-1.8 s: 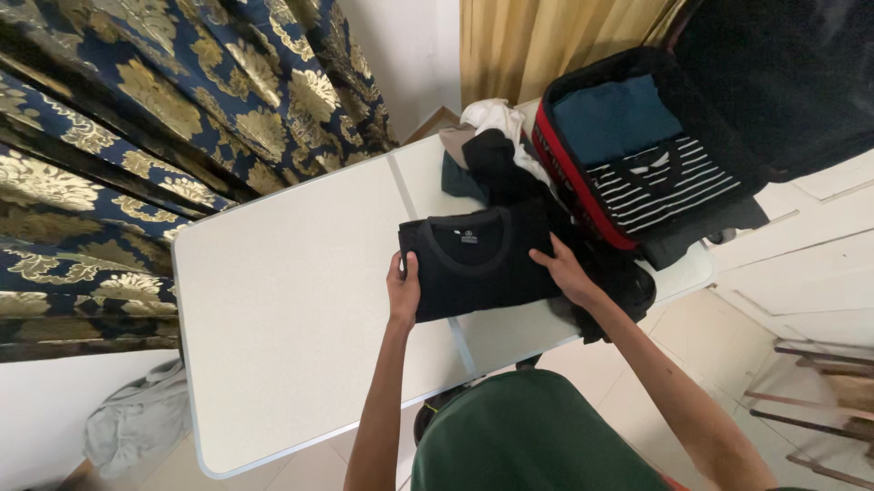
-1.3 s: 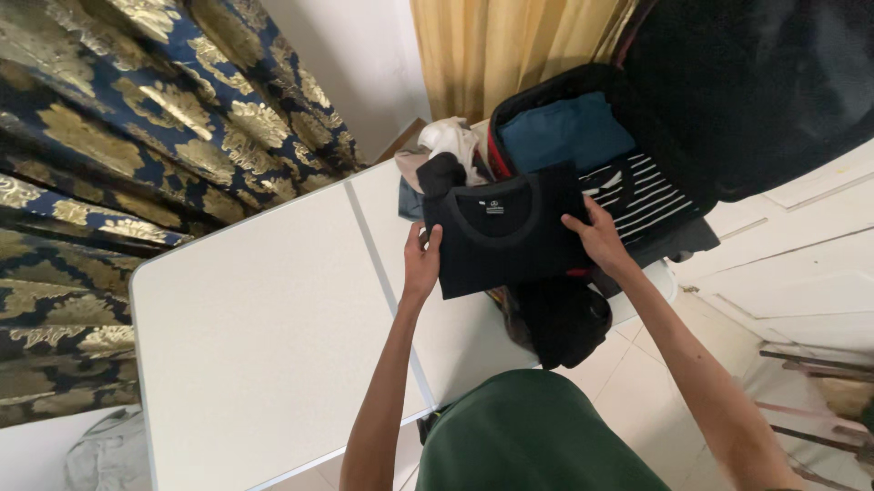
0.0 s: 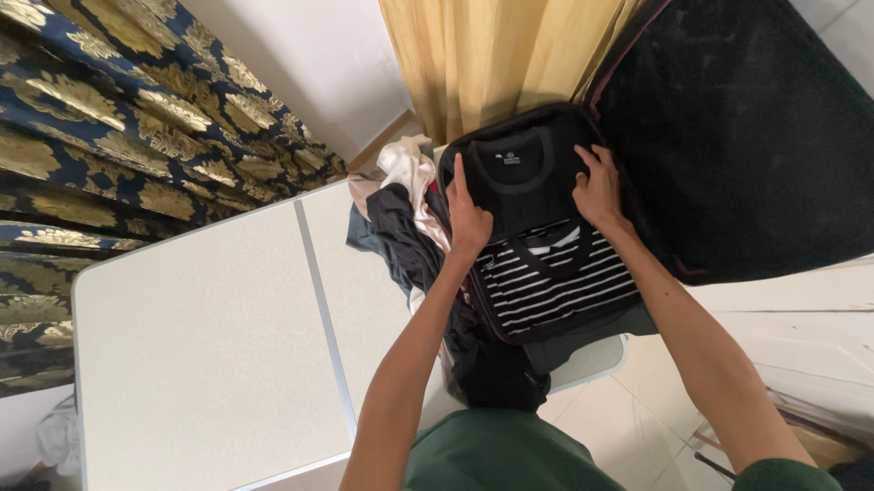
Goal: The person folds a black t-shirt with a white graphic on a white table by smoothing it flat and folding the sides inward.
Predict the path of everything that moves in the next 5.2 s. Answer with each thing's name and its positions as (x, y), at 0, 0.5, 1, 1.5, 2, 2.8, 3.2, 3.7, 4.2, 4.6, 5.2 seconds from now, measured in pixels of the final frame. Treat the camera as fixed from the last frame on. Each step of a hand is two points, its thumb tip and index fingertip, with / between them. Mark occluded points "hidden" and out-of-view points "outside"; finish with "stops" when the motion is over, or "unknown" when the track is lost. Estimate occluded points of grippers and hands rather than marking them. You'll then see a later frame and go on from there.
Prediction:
left hand: (476, 213)/(456, 156) (514, 227)/(505, 178) (521, 233)/(484, 172) (522, 230)/(480, 173) (512, 209)/(480, 164) (513, 207)/(472, 162) (513, 207)/(469, 162) (456, 219)/(458, 200) (423, 335)/(420, 290) (412, 370)/(415, 345) (347, 421)/(350, 391)
right hand: (581, 176)/(579, 149) (550, 192)/(555, 170) (530, 189)/(548, 152) (527, 187)/(544, 148) (537, 189)/(557, 152) (543, 175)/(560, 138) (542, 173)/(557, 137) (545, 178)/(560, 151) (509, 252)/(539, 216) (491, 301)/(512, 267) (422, 376)/(417, 355)

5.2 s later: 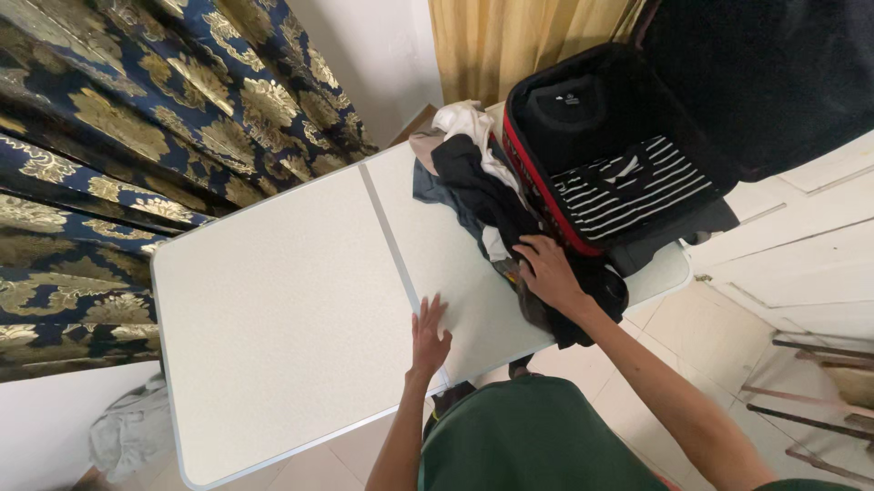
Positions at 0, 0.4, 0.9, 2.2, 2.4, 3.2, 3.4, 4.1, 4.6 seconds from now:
black t-shirt with round white graphic: (523, 235) (523, 235) (530, 250) (422, 291) (410, 305) (407, 293) (400, 294) (380, 325) (389, 325)
left hand: (445, 333)/(445, 304) (446, 338)/(447, 313) (440, 352)/(444, 332) (400, 342)/(394, 335) (336, 360)/(338, 352) (343, 356)/(331, 349) (400, 400)/(335, 363) (292, 389)/(305, 381) (324, 392)/(308, 377)
right hand: (524, 264)/(518, 245) (533, 265)/(545, 240) (542, 255)/(546, 250) (412, 291)/(412, 276) (431, 282)/(431, 265) (452, 320)/(445, 311) (414, 344)/(402, 319) (370, 297)/(364, 293) (393, 305)/(398, 303)

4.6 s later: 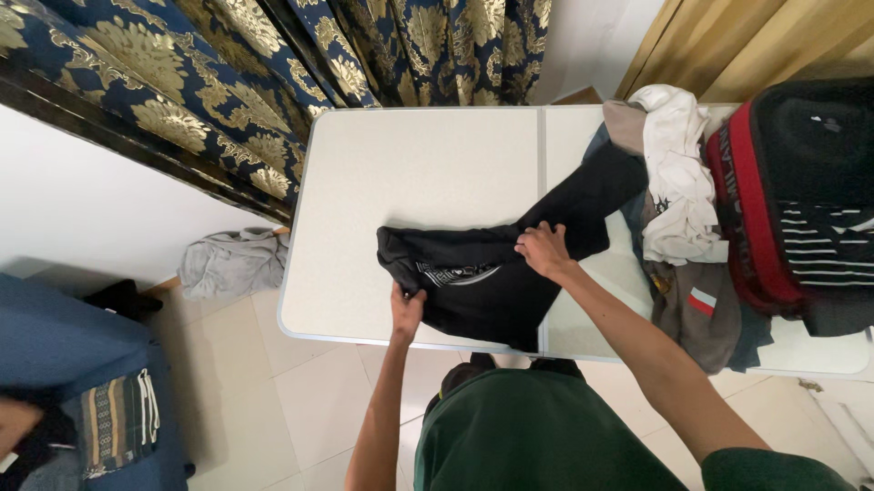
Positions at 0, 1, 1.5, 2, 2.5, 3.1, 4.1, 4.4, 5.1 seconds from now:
black t-shirt with round white graphic: (503, 266) (491, 234) (489, 231) (484, 238) (452, 244) (440, 247) (488, 249) (498, 254) (486, 244)
left hand: (421, 293)/(412, 274) (479, 308)/(476, 282) (415, 292)/(404, 269) (511, 315)/(490, 286) (499, 297)/(494, 286) (420, 261)/(420, 247) (490, 296)/(450, 283) (485, 322)/(466, 292) (387, 279)/(389, 269)
right hand: (520, 249)/(523, 250) (563, 241)/(577, 236) (600, 255)/(596, 262) (569, 282)/(572, 259) (536, 269)/(525, 269) (538, 244)/(534, 242) (596, 214)/(594, 212) (545, 301)/(533, 254) (551, 246)/(556, 249)

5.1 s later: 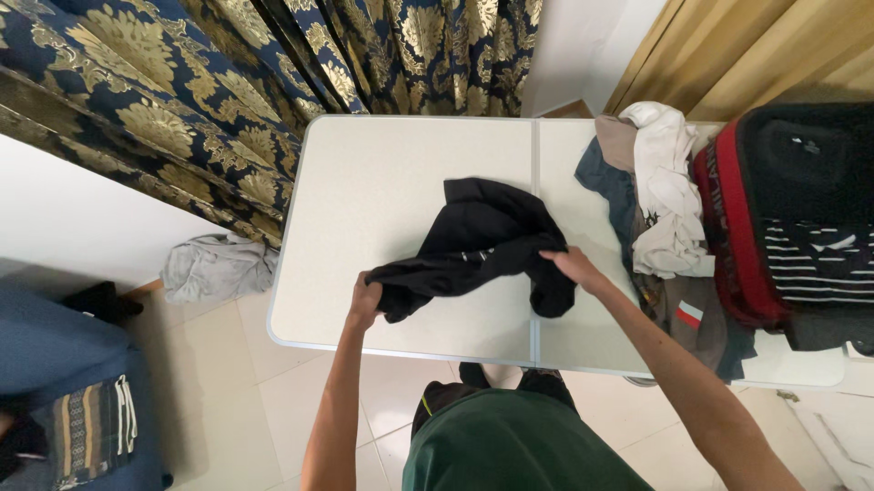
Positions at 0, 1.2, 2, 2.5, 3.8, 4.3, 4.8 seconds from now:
black t-shirt with round white graphic: (478, 250) (448, 191) (454, 209) (456, 221) (464, 250) (461, 244) (459, 236)
left hand: (378, 283)/(380, 273) (364, 274)/(362, 253) (348, 304)/(345, 274) (355, 346)/(352, 324) (438, 379)/(433, 346) (400, 337)/(392, 313) (366, 267)/(356, 253)
right hand: (542, 253)/(546, 255) (533, 240)/(531, 203) (543, 274)/(548, 246) (581, 297)/(581, 285) (591, 350)/(593, 343) (583, 308)/(583, 297) (548, 239)/(548, 232)

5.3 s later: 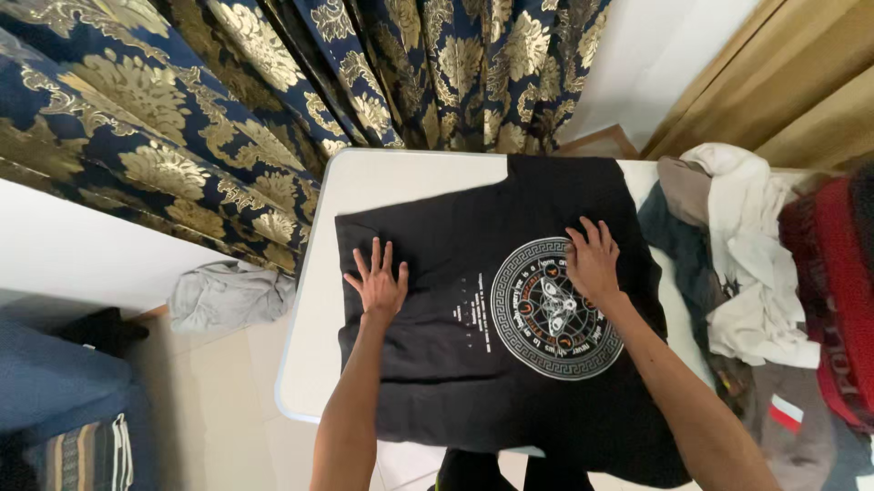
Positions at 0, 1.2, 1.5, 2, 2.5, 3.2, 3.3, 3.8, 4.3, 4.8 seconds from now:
black t-shirt with round white graphic: (501, 307) (500, 281) (492, 275) (491, 276) (493, 275) (495, 278) (495, 283) (489, 285) (491, 294) (492, 292)
left hand: (404, 265)/(387, 242) (382, 218)/(360, 197) (407, 286)/(395, 257) (416, 356)/(401, 326) (391, 365)/(371, 336) (339, 378)/(323, 368) (336, 376)/(324, 371) (315, 384)/(313, 383) (335, 414)/(313, 399) (331, 417)/(314, 405)
right hand: (570, 248)/(569, 230) (587, 216)/(606, 191) (598, 267)/(610, 244) (627, 303)/(635, 308) (661, 296)/(672, 290) (644, 357)/(654, 358) (653, 360)/(653, 362) (639, 368)/(646, 375) (640, 403)/(649, 400) (637, 411)/(642, 410)

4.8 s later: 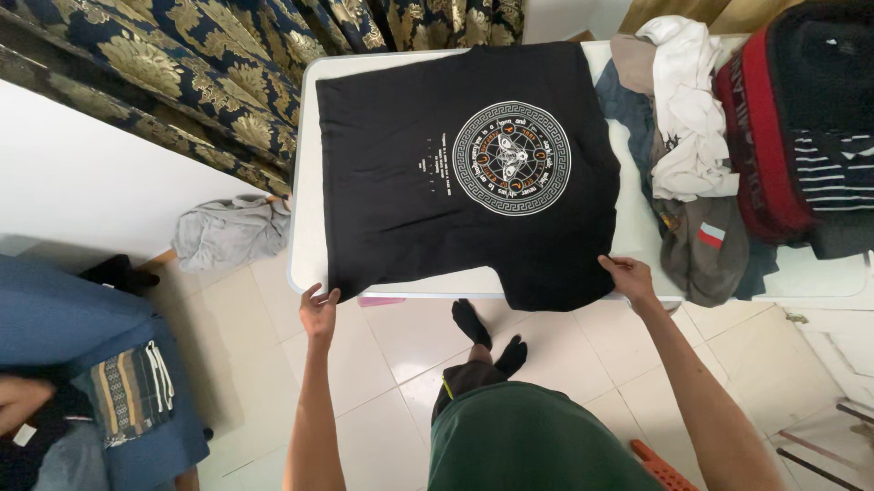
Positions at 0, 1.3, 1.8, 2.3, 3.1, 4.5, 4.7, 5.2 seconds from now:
left hand: (337, 291)/(320, 284) (395, 282)/(380, 257) (399, 287)/(377, 258) (382, 288)/(359, 257) (388, 280)/(364, 243) (362, 207)/(350, 187) (376, 148)/(362, 126) (354, 104)/(340, 81)
right hand: (601, 257)/(606, 259) (599, 247)/(612, 248) (608, 249)/(612, 241) (600, 247)/(605, 257) (603, 199)/(614, 184) (586, 157)/(590, 149) (560, 121)/(569, 99) (549, 113)/(569, 76)

